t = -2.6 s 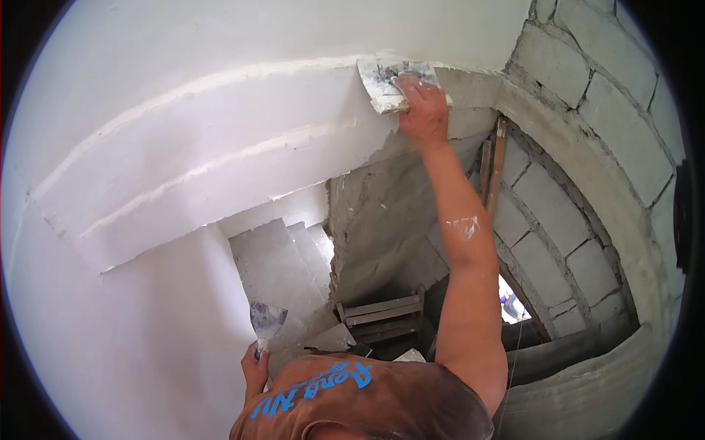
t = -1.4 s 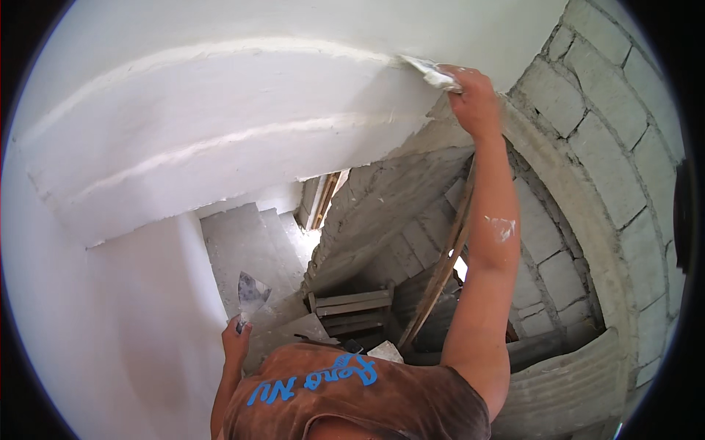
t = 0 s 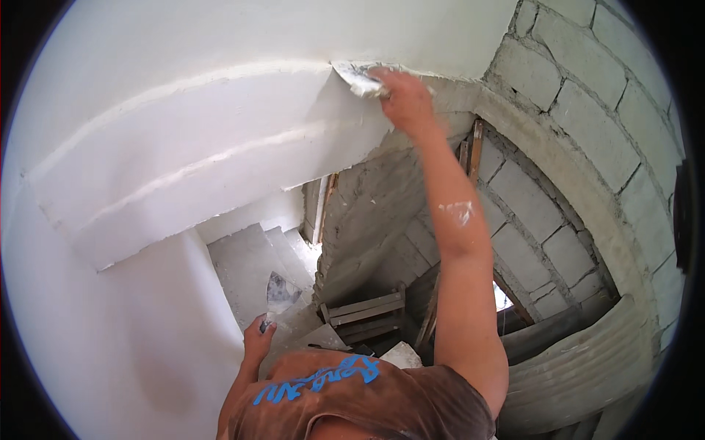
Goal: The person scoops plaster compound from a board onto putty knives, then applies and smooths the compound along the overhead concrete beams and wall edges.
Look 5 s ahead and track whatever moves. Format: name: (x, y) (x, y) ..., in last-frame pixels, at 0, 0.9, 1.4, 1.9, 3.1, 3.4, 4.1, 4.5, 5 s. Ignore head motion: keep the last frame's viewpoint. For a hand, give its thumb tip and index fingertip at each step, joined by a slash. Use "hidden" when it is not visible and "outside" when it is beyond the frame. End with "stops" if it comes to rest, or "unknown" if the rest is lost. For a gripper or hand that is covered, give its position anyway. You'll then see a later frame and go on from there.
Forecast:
rectangular plastering trowel: (374, 80) (374, 91) (351, 115) (420, 91) (363, 115) (356, 99) (345, 67) (331, 63) (352, 277)
blue-handled putty knife: (279, 298) (263, 309) (277, 295) (272, 301) (273, 309) (283, 304) (276, 312) (284, 303) (270, 322)
left hand: (274, 326)/(268, 318) (265, 335)/(259, 328) (273, 324)/(268, 317) (271, 329)/(266, 323) (273, 333)/(267, 327) (278, 330)/(273, 323) (272, 337)/(267, 331) (280, 330)/(274, 322) (259, 340)/(257, 338)
right hand: (386, 96)/(372, 74) (393, 111)/(378, 89) (367, 133)/(349, 112) (413, 82)/(417, 78) (380, 122)/(358, 104) (367, 118)/(354, 96) (358, 95)/(352, 84) (348, 75)/(325, 59) (353, 287)/(354, 274)

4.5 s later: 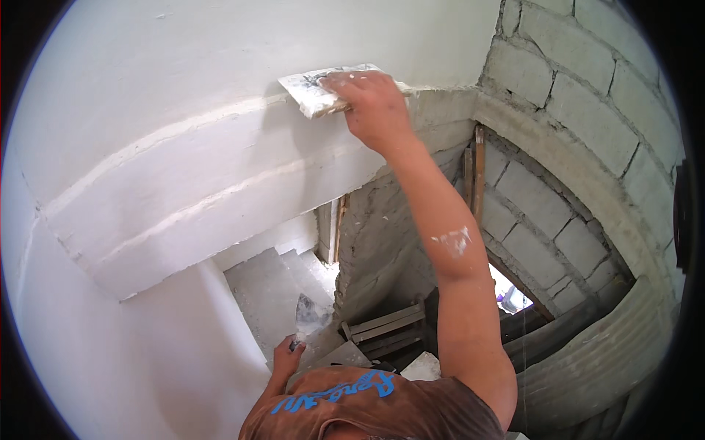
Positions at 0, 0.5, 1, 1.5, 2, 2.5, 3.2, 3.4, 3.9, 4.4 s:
rectangular plastering trowel: (336, 89) (373, 290) (380, 426) (368, 429) (363, 432) (435, 422) (460, 337) (448, 319) (370, 243) (346, 102)
blue-handled putty knife: (307, 320) (294, 338) (366, 368) (385, 374) (375, 370) (407, 381) (433, 321) (412, 282) (299, 285) (302, 329)
left hand: (304, 346)/(299, 339) (284, 357)/(282, 355) (355, 365)/(351, 363) (377, 370)/(374, 366) (366, 367)/(360, 365) (395, 377)/(389, 377) (409, 328)/(406, 334) (389, 303)/(390, 294) (293, 307)/(289, 293) (298, 350)/(290, 340)
right hand: (353, 99)/(330, 85) (374, 301)/(375, 288) (376, 431)/(382, 426) (362, 428)/(366, 423) (360, 434)/(362, 430) (431, 429)/(434, 422) (457, 353)/(462, 336) (449, 327)/(451, 317) (387, 245)/(381, 231) (353, 118)/(337, 99)

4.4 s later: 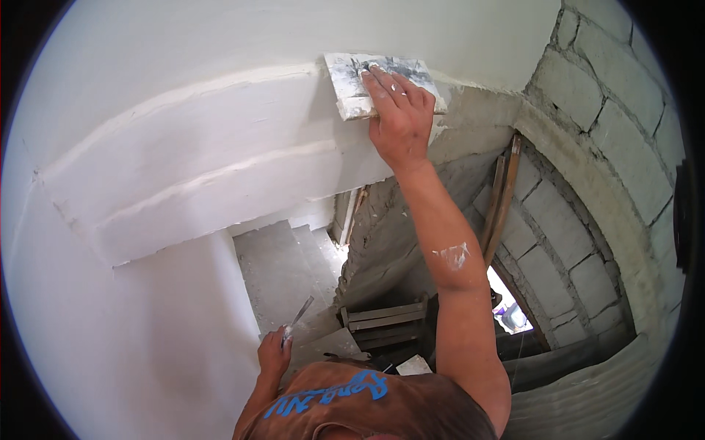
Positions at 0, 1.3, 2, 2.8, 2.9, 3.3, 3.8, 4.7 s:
rectangular plastering trowel: (380, 85) (378, 88) (329, 88) (348, 70) (348, 79) (337, 129) (309, 107) (309, 106)
blue-handled putty knife: (297, 318) (312, 314) (310, 308) (316, 314) (315, 312) (309, 313) (311, 313) (298, 297)
left hand: (290, 339)/(283, 328) (303, 330)/(299, 317) (301, 329)/(295, 317) (305, 333)/(300, 321) (305, 332)/(300, 320) (299, 334)/(293, 322) (301, 333)/(296, 321) (288, 324)/(284, 313)
right hand: (386, 104)/(370, 79) (386, 106)/(367, 79) (333, 104)/(304, 80) (357, 85)/(335, 63) (358, 91)/(334, 70) (356, 135)/(327, 115) (323, 127)/(297, 109) (326, 119)/(290, 96)

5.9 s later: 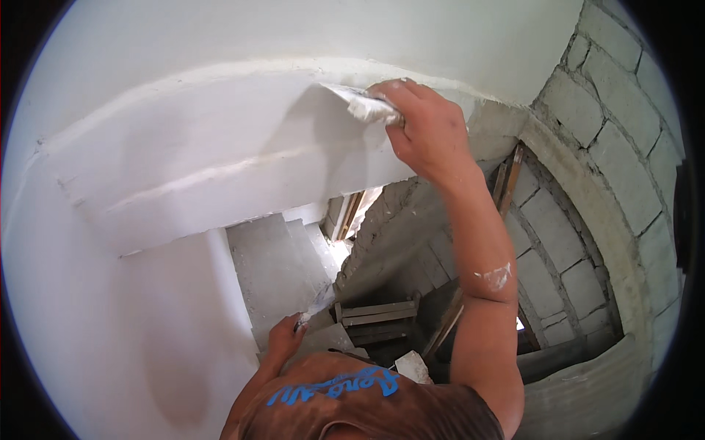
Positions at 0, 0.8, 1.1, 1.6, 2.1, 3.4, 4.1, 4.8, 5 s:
rectangular plastering trowel: (374, 104) (403, 157) (466, 96) (484, 91) (462, 91) (335, 91) (347, 92) (469, 96) (351, 129)
right hand: (393, 116)/(377, 98) (411, 168)/(393, 152) (468, 111)/(462, 88) (490, 107)/(481, 82) (477, 105)/(465, 84) (337, 99)/(316, 79) (343, 105)/(324, 87) (464, 108)/(467, 95) (358, 148)/(355, 117)

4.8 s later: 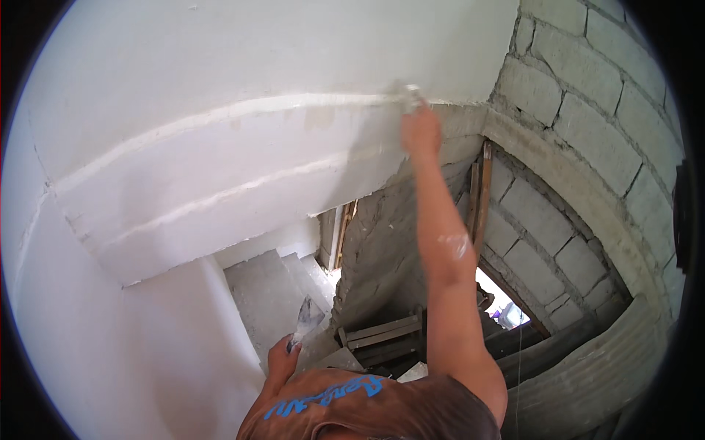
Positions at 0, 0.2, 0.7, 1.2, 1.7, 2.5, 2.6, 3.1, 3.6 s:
rectangular plastering trowel: (412, 104) (301, 156) (376, 185) (317, 255) (302, 284) (240, 123) (245, 142) (273, 282) (288, 285)
blue-handled putty knife: (306, 321) (318, 321) (310, 298) (264, 281) (261, 289) (281, 304) (282, 304) (239, 269) (255, 297)
left hand: (300, 346)/(293, 337) (307, 344)/(301, 334) (303, 325)/(304, 322) (257, 328)/(266, 317) (246, 314)/(238, 301) (276, 333)/(266, 318) (278, 330)/(269, 315) (246, 313)/(253, 304) (242, 325)/(225, 310)
right hand: (409, 116)/(411, 104) (310, 172)/(303, 146) (374, 194)/(373, 181) (327, 269)/(316, 256) (318, 262)/(312, 255) (242, 139)/(223, 129) (240, 159)/(223, 149) (298, 302)/(271, 302) (304, 263)/(296, 251)

